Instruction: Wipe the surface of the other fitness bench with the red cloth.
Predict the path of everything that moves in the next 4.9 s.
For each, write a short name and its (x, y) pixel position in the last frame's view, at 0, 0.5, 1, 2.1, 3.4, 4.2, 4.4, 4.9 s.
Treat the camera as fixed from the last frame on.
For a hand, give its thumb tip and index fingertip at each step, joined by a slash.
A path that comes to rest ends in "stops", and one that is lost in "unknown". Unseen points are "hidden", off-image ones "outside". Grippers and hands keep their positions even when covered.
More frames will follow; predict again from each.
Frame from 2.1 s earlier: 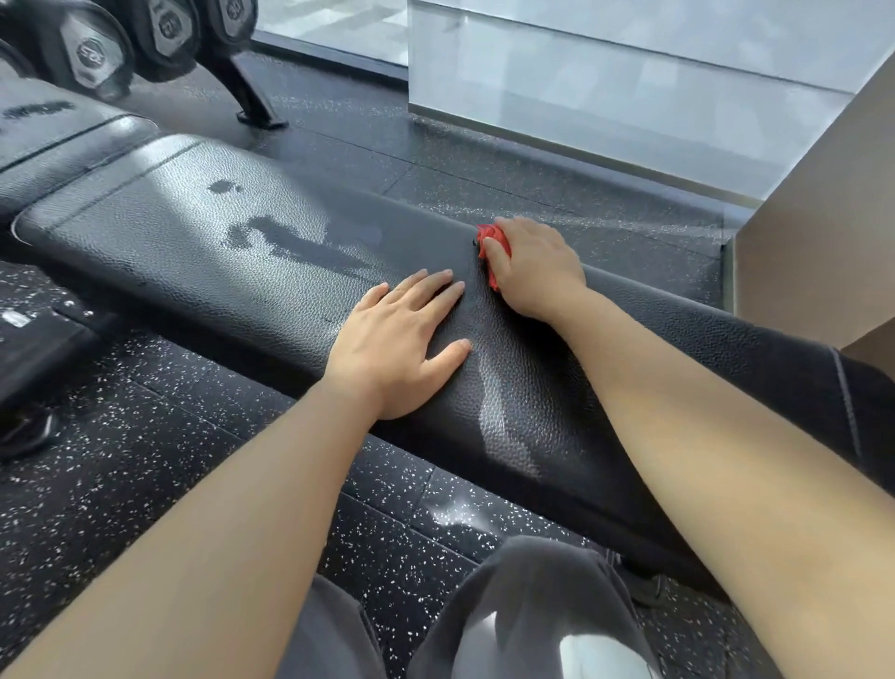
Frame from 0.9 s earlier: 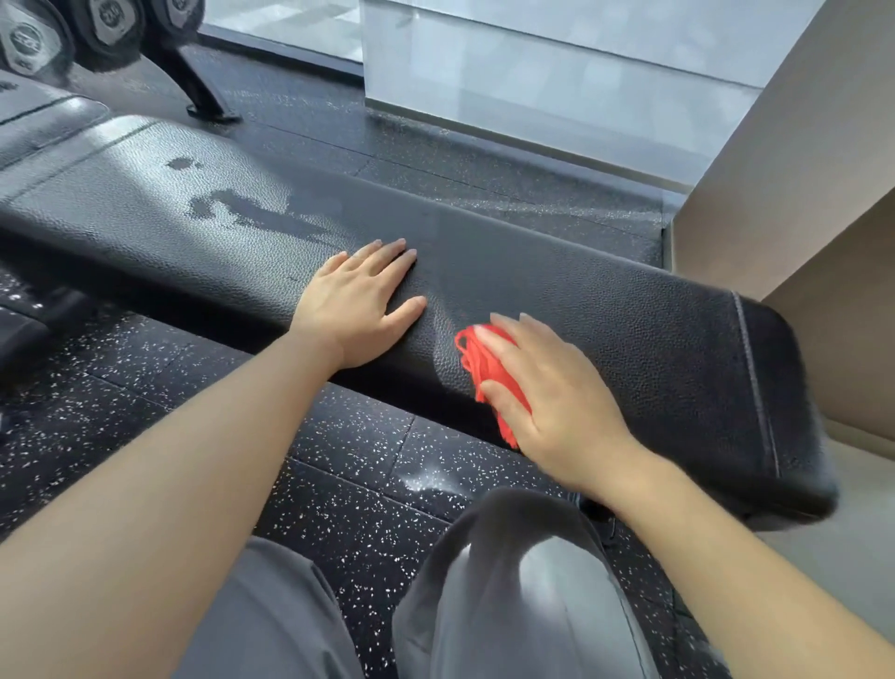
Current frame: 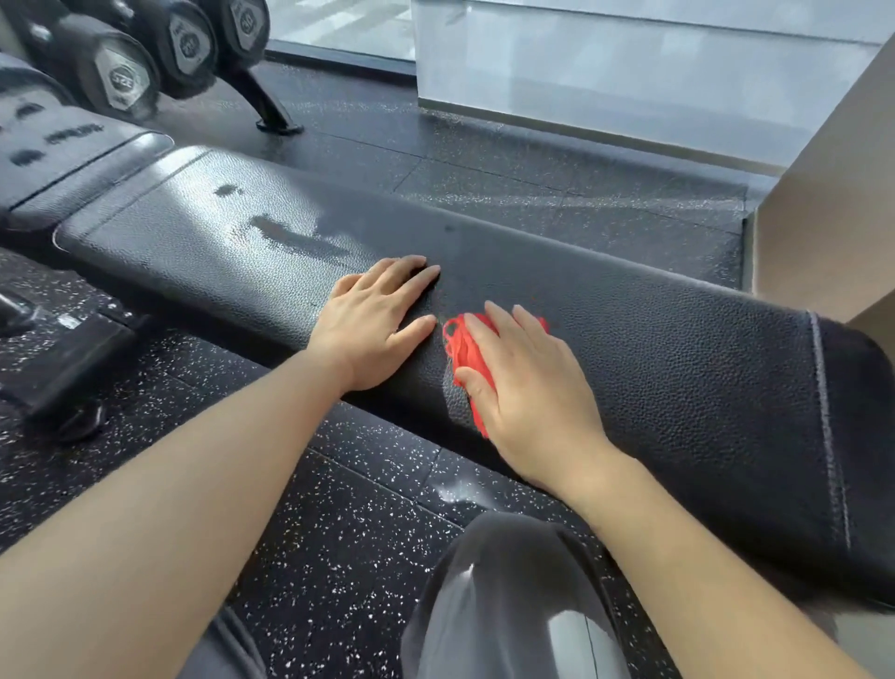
red cloth: (470, 358) (424, 279) (430, 303) (418, 261) (414, 229) (382, 213) (376, 224) (370, 230)
left hand: (436, 315)/(437, 263) (377, 293)/(408, 251) (383, 293)/(399, 244) (386, 268)/(391, 218) (384, 261)/(375, 211) (319, 266)/(346, 227) stops
right hand: (461, 364)/(472, 318) (418, 278)/(434, 251) (416, 294)/(445, 262) (410, 264)/(426, 231) (404, 227)/(421, 206) (372, 211)/(390, 199) (367, 222)/(380, 203) (359, 227)/(376, 207)

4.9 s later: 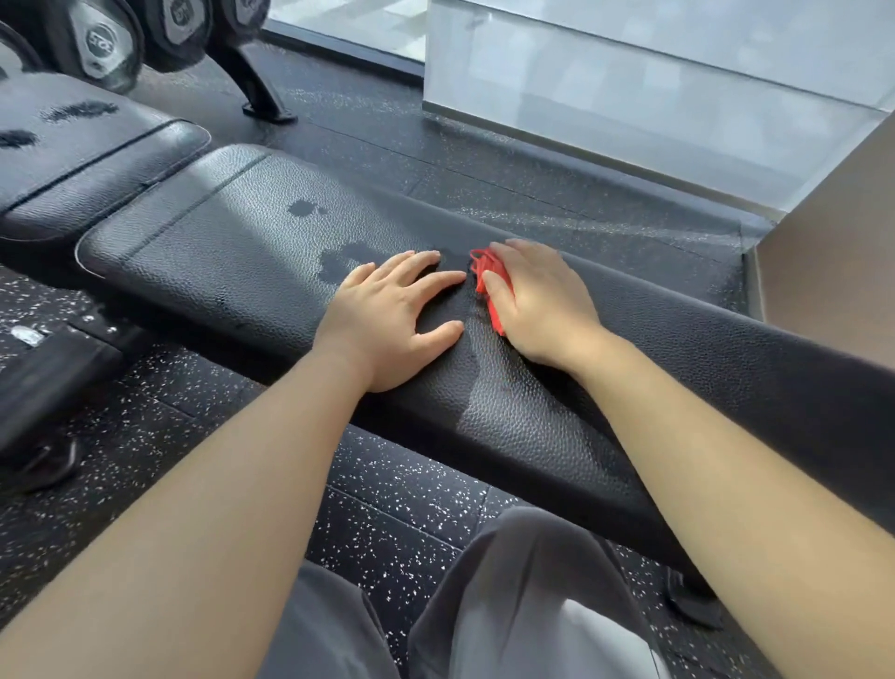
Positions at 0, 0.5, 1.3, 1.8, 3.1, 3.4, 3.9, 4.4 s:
red cloth: (489, 272) (478, 254) (448, 219) (448, 255) (419, 198) (427, 270) (418, 229) (449, 384)
left hand: (462, 321)/(464, 268) (463, 323)/(464, 267) (456, 313)/(435, 247) (413, 270)/(407, 217) (391, 253)/(386, 207) (387, 256)/(383, 209) (388, 255)/(388, 206) (406, 324)/(409, 263)
right hand: (485, 270)/(492, 244) (470, 256)/(475, 224) (446, 216)/(450, 203) (443, 251)/(455, 223) (415, 190)/(424, 200) (422, 273)/(429, 238) (413, 225)/(425, 202) (432, 393)/(455, 332)

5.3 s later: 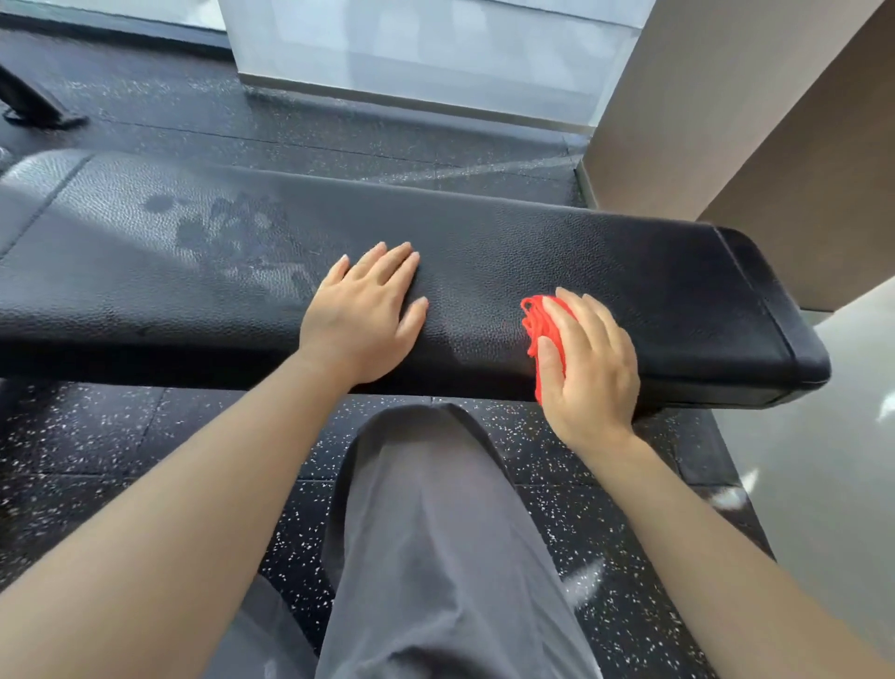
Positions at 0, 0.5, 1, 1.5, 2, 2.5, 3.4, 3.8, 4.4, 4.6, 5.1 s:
red cloth: (544, 332) (505, 324) (343, 258) (308, 266) (305, 296) (286, 293) (255, 224) (233, 172) (222, 210) (186, 169) (213, 206)
left hand: (424, 300)/(414, 250) (324, 283)/(318, 240) (282, 283)/(276, 234) (270, 272)/(270, 228) (268, 274)/(264, 229) (232, 264)/(218, 217) (208, 242)/(198, 198) (203, 233)/(189, 186) (180, 225)/(161, 183) stops
right hand: (544, 331)/(546, 302) (505, 325)/(506, 293) (342, 256)/(340, 222) (304, 271)/(312, 239) (298, 305)/(311, 279) (273, 296)/(284, 262) (247, 220)/(255, 192) (220, 163)/(242, 160) (215, 208)/(219, 177) (176, 164)/(197, 155) (206, 208)/(214, 178)

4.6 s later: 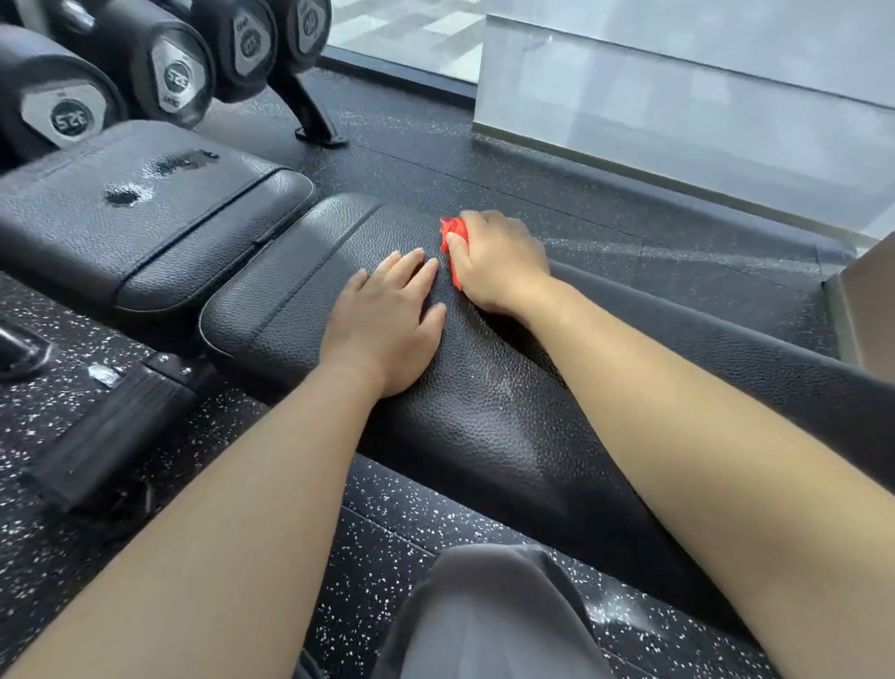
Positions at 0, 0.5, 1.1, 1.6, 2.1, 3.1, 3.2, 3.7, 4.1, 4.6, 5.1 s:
red cloth: (453, 235) (473, 285) (455, 247) (495, 351) (487, 376) (478, 374) (446, 373) (440, 411) (495, 421) (369, 357) (349, 343)
left hand: (441, 297)/(433, 248) (436, 301)/(430, 253) (438, 300)/(433, 251) (437, 302)/(430, 253) (441, 310)/(432, 256) (443, 325)/(447, 277) (431, 334)/(445, 284) (422, 354)/(445, 305) (428, 342)/(453, 303) (322, 333)/(358, 287) (301, 327)/(336, 282)
right hand: (450, 232)/(465, 222) (470, 289)/(482, 254) (454, 248)/(462, 226) (489, 358)/(490, 304) (475, 389)/(489, 352) (469, 382)/(482, 347) (434, 380)/(450, 352) (425, 424)/(458, 367) (482, 437)/(515, 392) (351, 368)/(391, 331) (333, 353)/(377, 328)

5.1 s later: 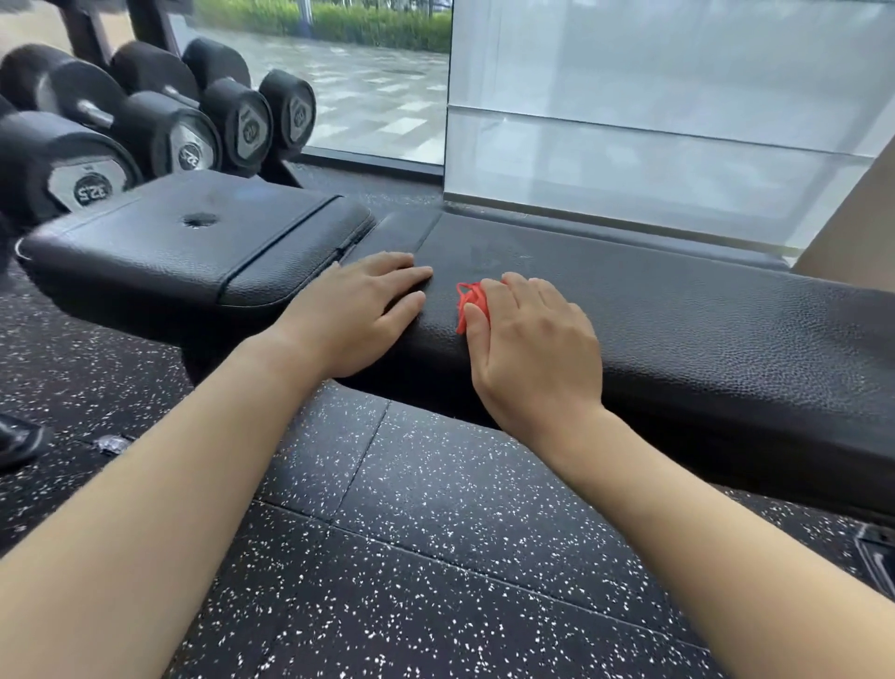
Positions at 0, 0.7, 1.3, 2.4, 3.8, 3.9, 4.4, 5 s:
red cloth: (473, 302) (510, 318) (419, 293) (494, 291) (470, 226) (472, 228) (463, 246) (430, 223)
left hand: (422, 295)/(432, 266) (425, 287)/(428, 255) (395, 302)/(407, 268) (440, 262)/(437, 235) (448, 262)/(446, 233) (449, 262)/(447, 235) (431, 270)/(414, 234) (429, 269)/(416, 234)
right hand: (473, 302)/(487, 294) (503, 319)/(515, 297) (414, 285)/(423, 276) (482, 286)/(477, 266) (464, 235)/(459, 208) (461, 240)/(458, 209) (456, 258)/(446, 223) (420, 232)/(419, 210)

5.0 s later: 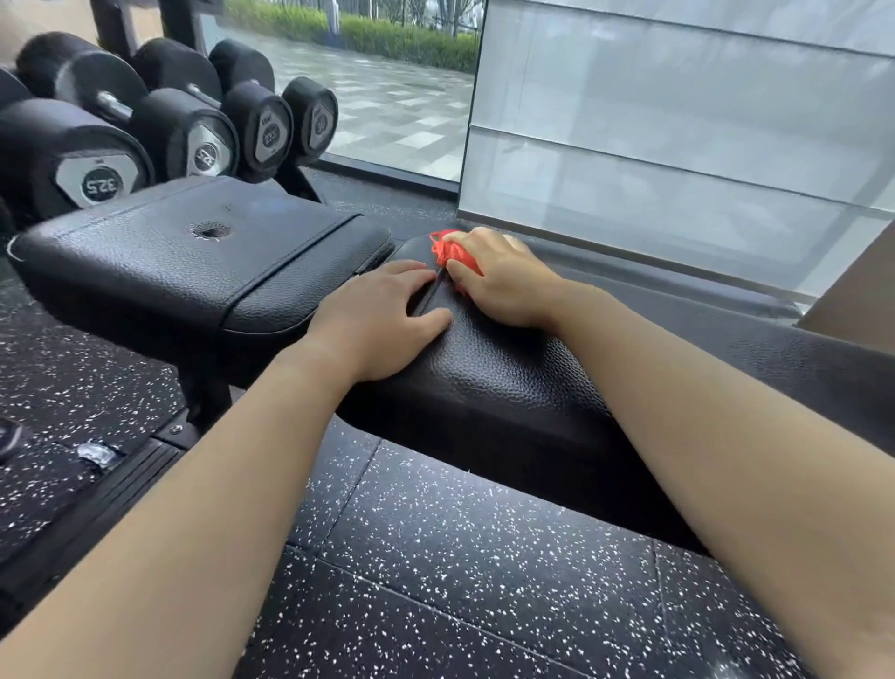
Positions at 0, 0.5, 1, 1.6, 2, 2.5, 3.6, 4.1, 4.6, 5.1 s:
red cloth: (454, 253) (454, 300) (466, 289) (444, 251) (428, 235) (414, 239) (386, 316) (353, 307) (360, 329) (462, 376)
left hand: (453, 306)/(440, 265) (425, 315)/(428, 281) (435, 303)/(429, 268) (422, 301)/(389, 251) (428, 290)/(394, 251) (376, 283)/(378, 245) (355, 291)/(368, 256) (325, 295)/(342, 255) (325, 289)/(348, 254) (388, 282)/(407, 256)
right hand: (444, 263)/(444, 238) (444, 309)/(436, 267) (447, 298)/(445, 261) (430, 258)/(428, 230) (412, 242)/(414, 219) (400, 242)/(407, 223) (354, 329)/(377, 283) (325, 314)/(347, 277) (322, 343)/(360, 302) (432, 394)/(460, 345)

